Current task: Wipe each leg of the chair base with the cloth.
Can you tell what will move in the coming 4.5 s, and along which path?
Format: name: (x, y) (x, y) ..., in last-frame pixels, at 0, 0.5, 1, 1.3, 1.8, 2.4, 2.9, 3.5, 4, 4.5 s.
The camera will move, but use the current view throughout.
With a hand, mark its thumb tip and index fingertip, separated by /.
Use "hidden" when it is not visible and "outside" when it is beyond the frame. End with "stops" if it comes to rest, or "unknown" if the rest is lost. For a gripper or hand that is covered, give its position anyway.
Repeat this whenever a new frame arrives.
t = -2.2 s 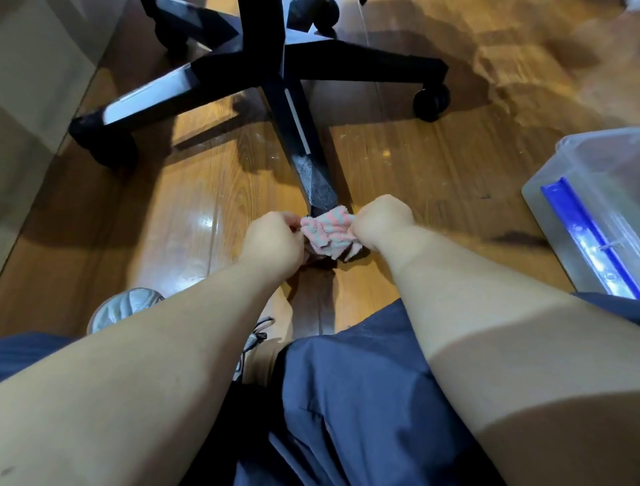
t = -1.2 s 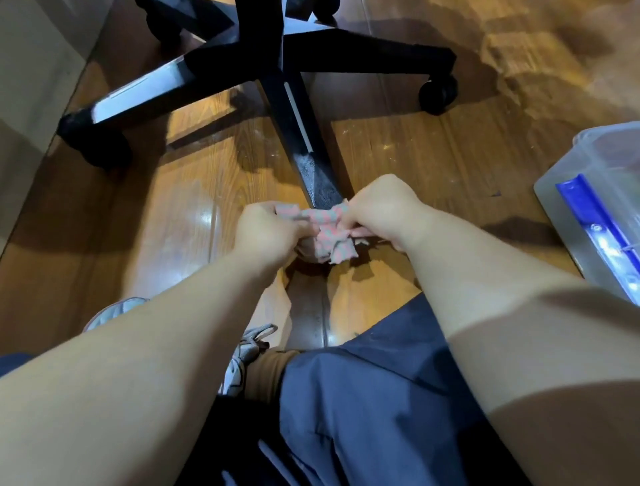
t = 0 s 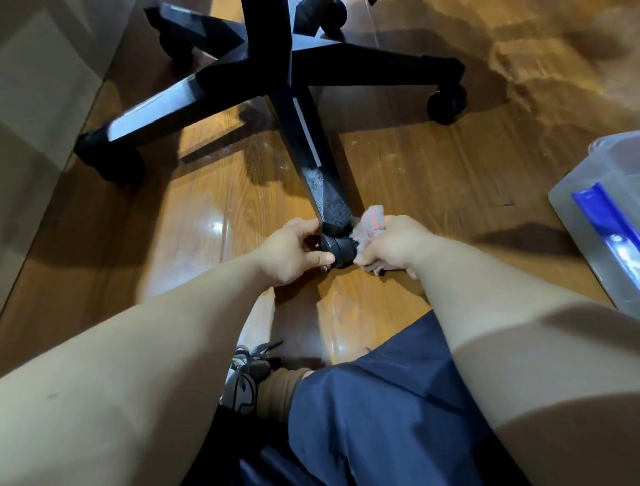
pink and grey striped cloth: (369, 233) (368, 231) (372, 238) (373, 240) (379, 239) (375, 249) (372, 267) (379, 243) (373, 247) (313, 110)
black wheeled office chair: (272, 68) (281, 72) (284, 74) stops
left hand: (331, 254)/(333, 231) (371, 265)/(355, 234) (374, 245)/(354, 222) (358, 260)/(346, 232) (375, 252)/(360, 223) (359, 249)/(339, 218) (365, 259)/(354, 215) (324, 271)/(319, 258) (313, 177)/(298, 160) (292, 177)/(302, 160)
right hand: (365, 261)/(366, 250) (378, 253)/(362, 227) (379, 242)/(376, 245) (369, 220)/(356, 226) (381, 232)/(382, 235) (380, 222)/(373, 218) (376, 250)/(376, 246) (379, 237)/(376, 237) (363, 207)/(355, 231) (329, 118)/(310, 91)

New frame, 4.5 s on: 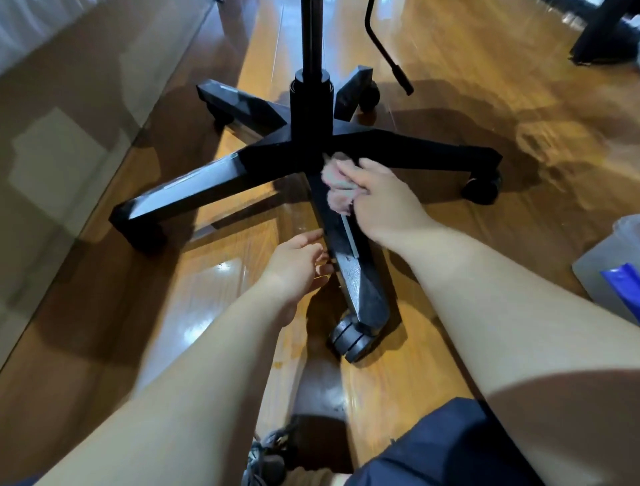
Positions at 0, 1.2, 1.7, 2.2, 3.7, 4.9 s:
pink and grey striped cloth: (339, 184) (338, 241) (324, 200) (385, 189) (342, 197) (344, 185)
black wheeled office chair: (313, 148) (313, 148) (312, 146) (317, 145) (327, 143) (327, 143)
left hand: (315, 245)/(325, 228) (268, 215)/(281, 203) (227, 185)/(196, 183) (286, 229)/(240, 219) (321, 183)/(325, 178) unknown
right hand: (355, 193)/(336, 166) (340, 243)/(339, 231) (314, 213)/(342, 175) (389, 200)/(390, 165) (356, 159)/(355, 166) (420, 119)/(413, 89)

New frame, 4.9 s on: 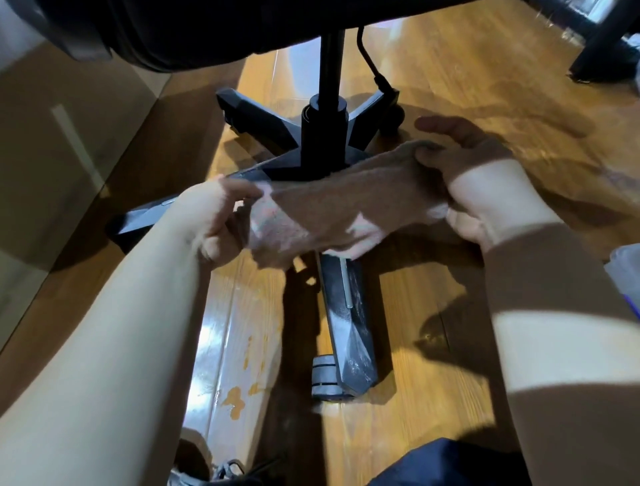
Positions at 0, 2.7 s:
pink and grey striped cloth: (340, 210) (325, 205)
right hand: (419, 148)/(412, 118) (335, 196)/(326, 191)

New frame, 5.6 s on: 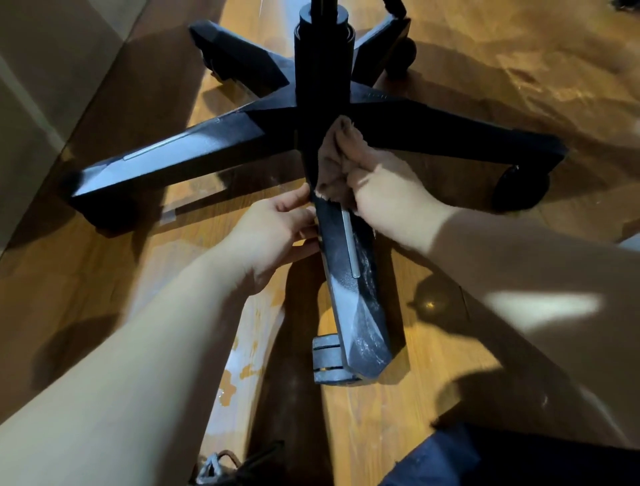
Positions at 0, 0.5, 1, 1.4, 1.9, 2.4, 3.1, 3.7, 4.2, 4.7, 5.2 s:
pink and grey striped cloth: (335, 168) (345, 169) (353, 163) (345, 166) (371, 280) (353, 235) (346, 337) (362, 335) (344, 322) (331, 142) (398, 313)
left hand: (314, 209)/(326, 180) (314, 210)/(328, 182) (313, 210)/(325, 182) (311, 210)/(325, 184) (308, 214)/(324, 184) (307, 216)/(315, 186) (289, 266)/(304, 224) (289, 273)/(299, 225) (280, 258)/(299, 222) (271, 225)/(299, 217) (291, 272)/(314, 183)
right hand: (352, 168)/(340, 134) (359, 159)/(350, 146) (365, 143)/(347, 140) (356, 160)/(349, 152) (375, 244)/(350, 205) (352, 214)/(344, 178) (354, 327)/(342, 259) (349, 328)/(355, 245) (332, 304)/(353, 235) (347, 150)/(347, 146) (402, 271)/(363, 252)

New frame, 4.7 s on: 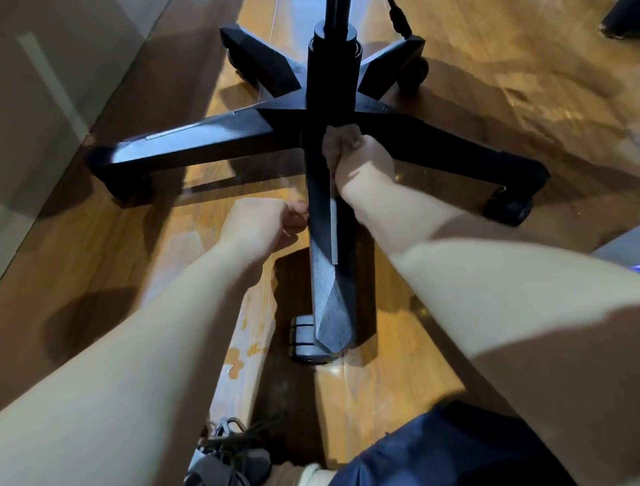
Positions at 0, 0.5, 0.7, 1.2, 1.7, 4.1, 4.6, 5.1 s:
pink and grey striped cloth: (340, 145) (396, 292) (363, 271) (323, 206) (338, 262) hidden hidden (316, 163)
left hand: (283, 217)/(309, 210) (305, 254)/(327, 178) (347, 267)/(369, 228) (293, 213)/(315, 224) (333, 263)/(313, 236) unknown
right hand: (354, 153)/(354, 149) (401, 256)/(368, 237) (387, 245)/(346, 203) (386, 192)/(383, 193) (352, 208)/(351, 202) (337, 211)/(337, 206) (335, 206)/(335, 197) (337, 208)/(339, 201)

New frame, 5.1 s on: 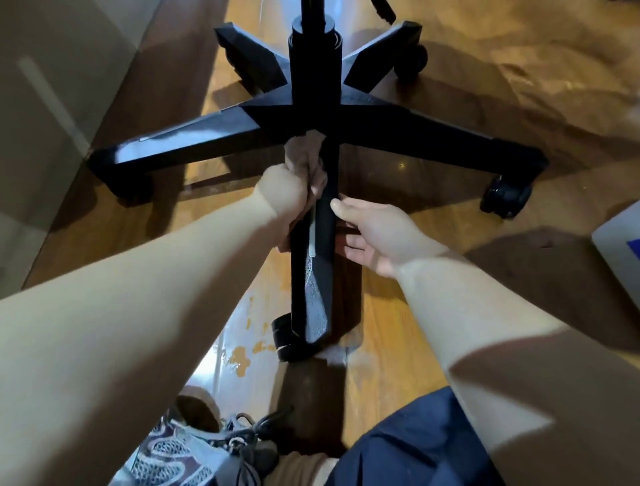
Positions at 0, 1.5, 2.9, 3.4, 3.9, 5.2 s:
pink and grey striped cloth: (305, 160) (316, 311) (315, 253) (345, 268) (361, 276) (356, 291)
left hand: (306, 152)/(317, 186) (335, 327)/(285, 277) (296, 258)/(323, 255) (296, 296)/(315, 277) (317, 272)/(309, 269) (312, 289)/(308, 267)
right hand: (330, 204)/(333, 196) (338, 270)/(333, 274) (344, 236)/(335, 273) (328, 281)/(345, 262) (374, 283)/(361, 275) (374, 297)/(363, 291)

